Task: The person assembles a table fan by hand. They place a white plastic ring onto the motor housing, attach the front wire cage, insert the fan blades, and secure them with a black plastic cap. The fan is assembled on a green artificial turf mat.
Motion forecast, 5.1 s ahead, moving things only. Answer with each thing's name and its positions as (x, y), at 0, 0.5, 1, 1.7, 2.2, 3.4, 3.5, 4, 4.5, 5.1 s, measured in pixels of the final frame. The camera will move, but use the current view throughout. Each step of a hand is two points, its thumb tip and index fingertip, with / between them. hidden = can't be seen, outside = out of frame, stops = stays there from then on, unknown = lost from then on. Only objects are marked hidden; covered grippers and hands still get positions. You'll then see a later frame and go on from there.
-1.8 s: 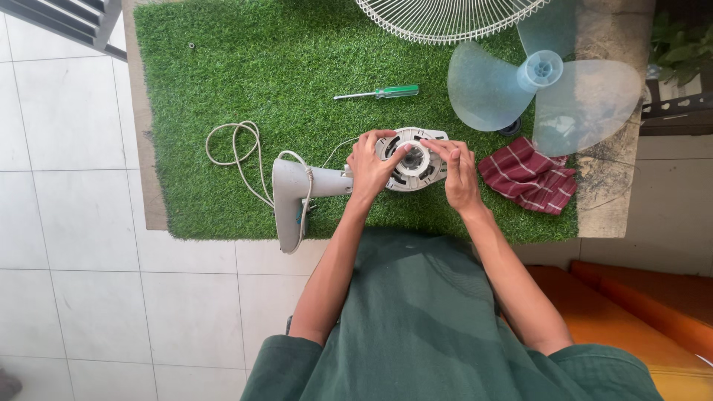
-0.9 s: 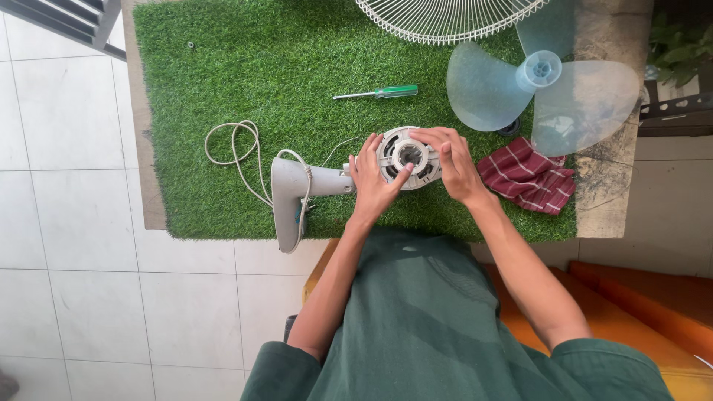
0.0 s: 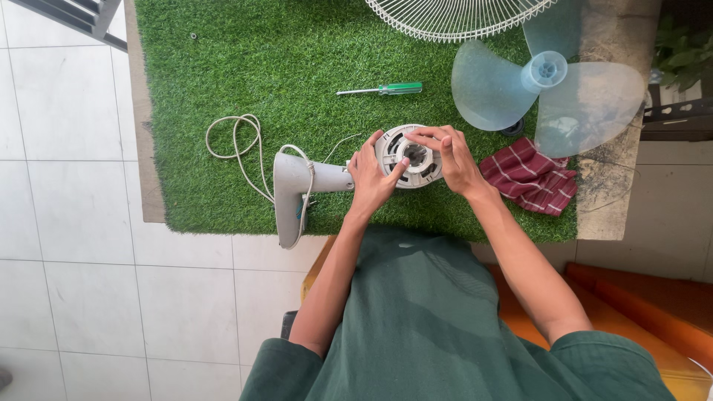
left hand: (408, 162)/(378, 132) (406, 153)/(376, 126) (410, 146)/(378, 122) (402, 143)/(377, 125) (406, 163)/(378, 133) (410, 144)/(379, 119) (411, 143)/(378, 117) (415, 143)/(381, 118) (406, 164)/(378, 130) (404, 158)/(377, 126)
right hand: (447, 141)/(407, 137) (458, 145)/(420, 137) (461, 155)/(429, 143) (474, 152)/(434, 136) (438, 135)/(398, 144) (463, 146)/(421, 138) (463, 148)/(424, 136) (460, 160)/(427, 142) (436, 139)/(400, 140) (449, 137)/(406, 138)

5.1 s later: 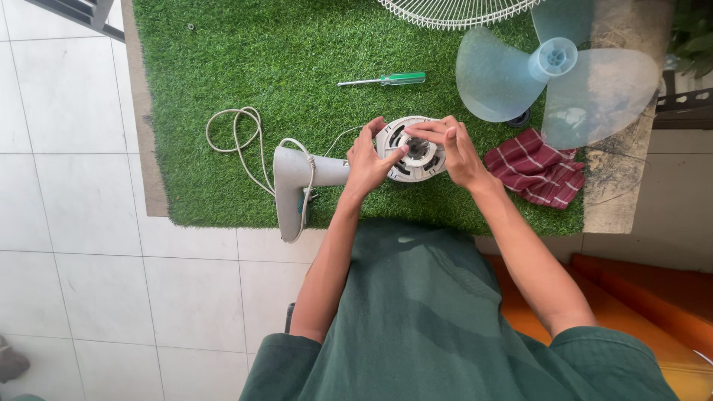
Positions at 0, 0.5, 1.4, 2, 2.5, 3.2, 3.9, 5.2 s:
left hand: (406, 151)/(379, 119) (409, 143)/(379, 112) (421, 162)/(399, 135) (425, 168)/(403, 136) (420, 170)/(410, 132) (412, 170)/(421, 131) (431, 166)/(400, 126) (413, 172)/(421, 132)
right hand: (451, 130)/(408, 131) (458, 147)/(418, 132) (424, 133)/(417, 121) (421, 139)/(418, 129) (428, 140)/(426, 130) (433, 150)/(432, 136) (433, 155)/(423, 125) (415, 166)/(436, 144)

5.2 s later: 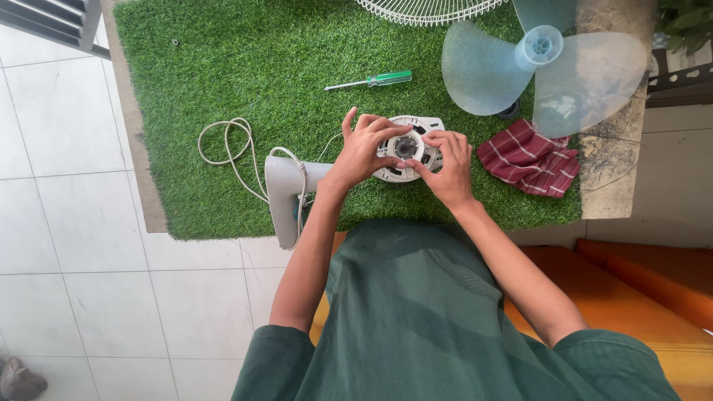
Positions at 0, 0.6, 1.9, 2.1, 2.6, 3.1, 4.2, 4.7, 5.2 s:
left hand: (405, 170)/(410, 129) (425, 164)/(391, 126) (406, 170)/(412, 129) (406, 171)/(415, 130) (422, 172)/(395, 120) (415, 167)/(401, 135) (398, 170)/(410, 129) (421, 167)/(396, 125) (409, 170)/(408, 126)
right hand: (406, 164)/(426, 141) (426, 156)/(413, 119) (412, 166)/(426, 140) (409, 168)/(428, 144) (422, 157)/(418, 126) (419, 162)/(410, 130) (410, 170)/(426, 140) (425, 162)/(411, 129) (417, 164)/(420, 134)

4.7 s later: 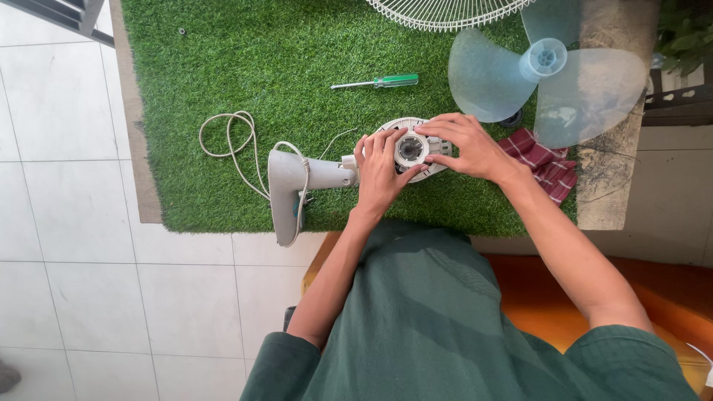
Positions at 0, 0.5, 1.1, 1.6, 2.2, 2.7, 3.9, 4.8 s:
left hand: (425, 169)/(402, 126) (413, 171)/(414, 128) (404, 171)/(414, 126) (417, 173)/(397, 127) (419, 171)/(399, 133) (409, 173)/(412, 128) (424, 168)/(395, 132) (403, 172)/(415, 130)
right hand: (429, 164)/(417, 131) (421, 166)/(426, 137) (409, 169)/(429, 146) (421, 164)/(432, 123) (425, 166)/(413, 126) (417, 170)/(418, 132) (427, 164)/(412, 132) (412, 171)/(427, 140)

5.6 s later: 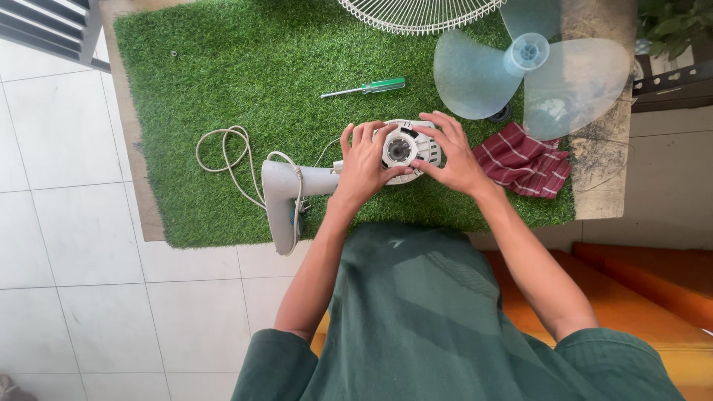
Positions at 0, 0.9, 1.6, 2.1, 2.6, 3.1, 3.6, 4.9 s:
left hand: (411, 174)/(392, 127) (406, 173)/(399, 130) (402, 176)/(404, 131) (413, 162)/(362, 128) (407, 164)/(355, 133) (399, 164)/(346, 136) (397, 163)/(343, 135) (389, 152)/(336, 126)
right hand: (413, 165)/(414, 128) (417, 162)/(412, 138) (414, 175)/(415, 146) (415, 124)/(391, 132) (423, 125)/(392, 135) (434, 131)/(401, 133) (436, 135)/(405, 134) (441, 155)/(415, 141)

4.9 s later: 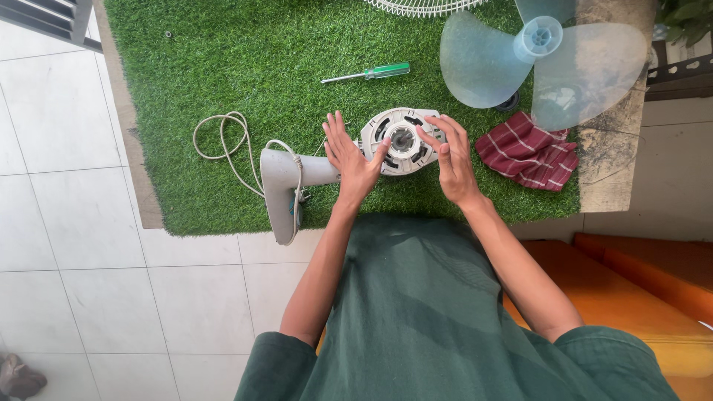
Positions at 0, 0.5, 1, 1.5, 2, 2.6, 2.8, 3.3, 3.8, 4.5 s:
white wire fan cage: (426, 6) (426, 6) (426, 6) (426, 6) (426, 6) (426, 6) outside outside outside (442, 46)
left hand: (390, 142)/(335, 114) (390, 135)/(339, 107) (393, 130)/(344, 95) (396, 128)/(353, 90) (367, 67)/(338, 50) outside outside outside outside (239, 25)/outside
right hand: (443, 147)/(417, 131) (439, 160)/(418, 140) (434, 170)/(416, 147) (432, 173)/(416, 146) (487, 107)/(468, 85) outside outside outside outside (711, 25)/outside

